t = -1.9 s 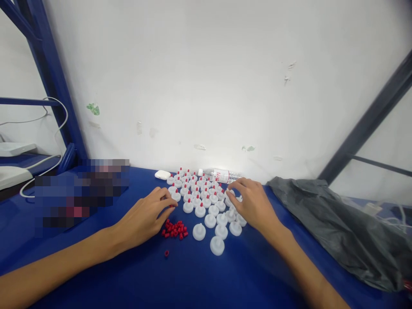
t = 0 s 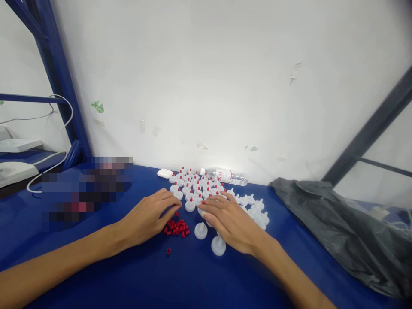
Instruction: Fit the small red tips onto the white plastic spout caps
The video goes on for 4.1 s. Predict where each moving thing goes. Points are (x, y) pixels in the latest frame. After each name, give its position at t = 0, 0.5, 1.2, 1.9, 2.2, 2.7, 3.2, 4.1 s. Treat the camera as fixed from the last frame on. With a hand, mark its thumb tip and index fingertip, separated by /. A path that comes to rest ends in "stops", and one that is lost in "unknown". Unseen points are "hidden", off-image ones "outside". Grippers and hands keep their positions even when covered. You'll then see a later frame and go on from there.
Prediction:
white plastic spout cap: (202, 210) (192, 224) (230, 189) hidden hidden hidden hidden hidden
white plastic spout cap: hidden hidden hidden hidden hidden (229, 199) (193, 224) (225, 180)
small red tip: hidden hidden hidden hidden hidden (179, 208) (183, 219) hidden
left hand: (178, 206)/(182, 210) (185, 218)/(182, 223) (178, 202)/(176, 210) (177, 204)/(180, 207) (176, 207)/(180, 209) (177, 203)/(180, 208) (184, 220)/(183, 225) (174, 193)/(171, 202)
right hand: (204, 215)/(196, 210) (194, 229)/(187, 230) (231, 190)/(226, 186) (228, 192)/(233, 205) (228, 192)/(232, 204) (226, 192)/(223, 189) (191, 231)/(181, 215) (228, 179)/(222, 178)

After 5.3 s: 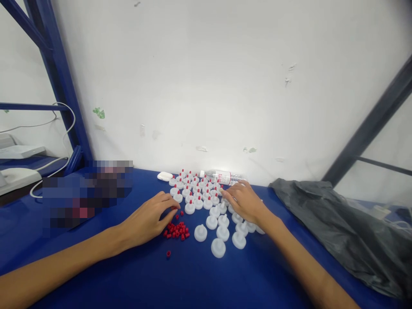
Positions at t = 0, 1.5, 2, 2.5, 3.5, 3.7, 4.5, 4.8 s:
white plastic spout cap: hidden (186, 221) (216, 198) hidden hidden hidden hidden hidden
white plastic spout cap: hidden hidden hidden hidden (219, 196) (200, 212) (186, 214) (184, 216)
right hand: (223, 191)/(227, 204) (181, 232)/(182, 235) (215, 196)/(210, 194) (210, 203)/(203, 203) (214, 197)/(213, 196) (199, 215)/(193, 217) (191, 216)/(188, 227) (189, 224)/(183, 229)

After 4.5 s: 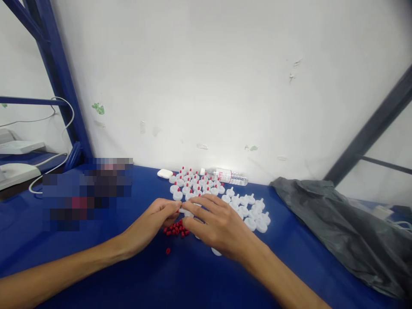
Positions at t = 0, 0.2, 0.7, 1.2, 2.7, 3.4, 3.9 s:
white plastic spout cap: hidden hidden hidden hidden (216, 198) (192, 208) (182, 217)
left hand: (182, 201)/(166, 218) (183, 207)/(167, 224) (183, 205)/(167, 223) (187, 198)/(171, 217) (173, 207)/(177, 210) (177, 206)/(182, 204) (180, 213)/(176, 225)
right hand: (191, 214)/(188, 225) (189, 222)/(183, 227) (188, 220)/(185, 230) (188, 215)/(181, 218) (217, 196)/(209, 194) (189, 215)/(185, 209) (182, 225)/(180, 226)

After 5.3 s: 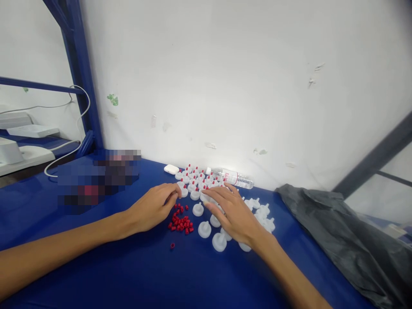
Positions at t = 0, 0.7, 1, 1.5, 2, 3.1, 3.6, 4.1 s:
white plastic spout cap: (206, 197) (191, 207) (199, 205) (209, 196) hidden hidden hidden hidden
white plastic spout cap: hidden hidden hidden hidden (215, 199) (184, 196) (209, 183) hidden
left hand: (178, 194)/(181, 199) (189, 202)/(174, 217) (181, 189)/(165, 207) (180, 194)/(180, 199) (180, 201)/(182, 206) (183, 195)/(170, 207) (171, 177)/(158, 188) (179, 193)/(182, 197)
right hand: (206, 204)/(198, 195) (195, 215)/(184, 221) (209, 205)/(196, 208) (218, 204)/(204, 194) (219, 195)/(210, 190) (185, 201)/(184, 208) (208, 186)/(205, 192) (214, 188)/(213, 193)

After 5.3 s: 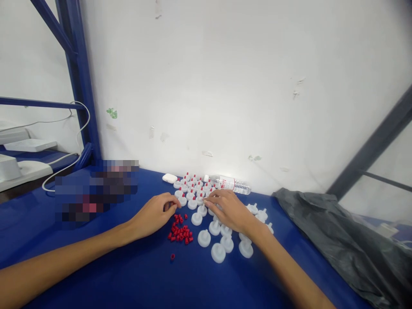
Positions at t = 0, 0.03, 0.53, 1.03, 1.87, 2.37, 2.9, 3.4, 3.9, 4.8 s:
white plastic spout cap: hidden hidden hidden (220, 193) (183, 207) (222, 192) hidden hidden hidden hidden
white plastic spout cap: hidden hidden hidden hidden hidden hidden hidden (221, 190) (186, 214) (212, 191)
right hand: (206, 202)/(203, 204) (206, 203)/(203, 205) (222, 187)/(222, 197) (217, 191)/(215, 187) (195, 213)/(184, 210) (222, 191)/(218, 196) (226, 188)/(227, 197) (220, 192)/(215, 185) (191, 220)/(175, 208) (216, 196)/(206, 185)

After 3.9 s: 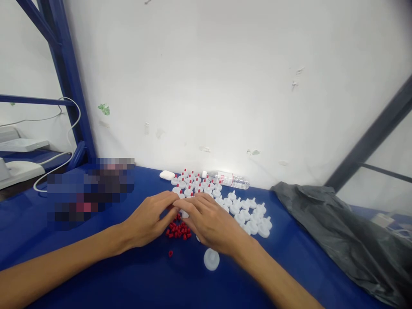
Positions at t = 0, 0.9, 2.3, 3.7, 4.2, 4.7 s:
white plastic spout cap: (183, 210) (210, 187) hidden hidden hidden hidden
left hand: (180, 206)/(177, 215) (174, 190)/(159, 204) (177, 201)/(179, 210) (168, 184)/(155, 197) (175, 196)/(175, 201) (171, 204)/(176, 203)
right hand: (188, 217)/(171, 205) (213, 191)/(203, 181) (219, 184)/(219, 193) (202, 195)/(191, 199) (224, 186)/(219, 180) (221, 187)/(215, 185)

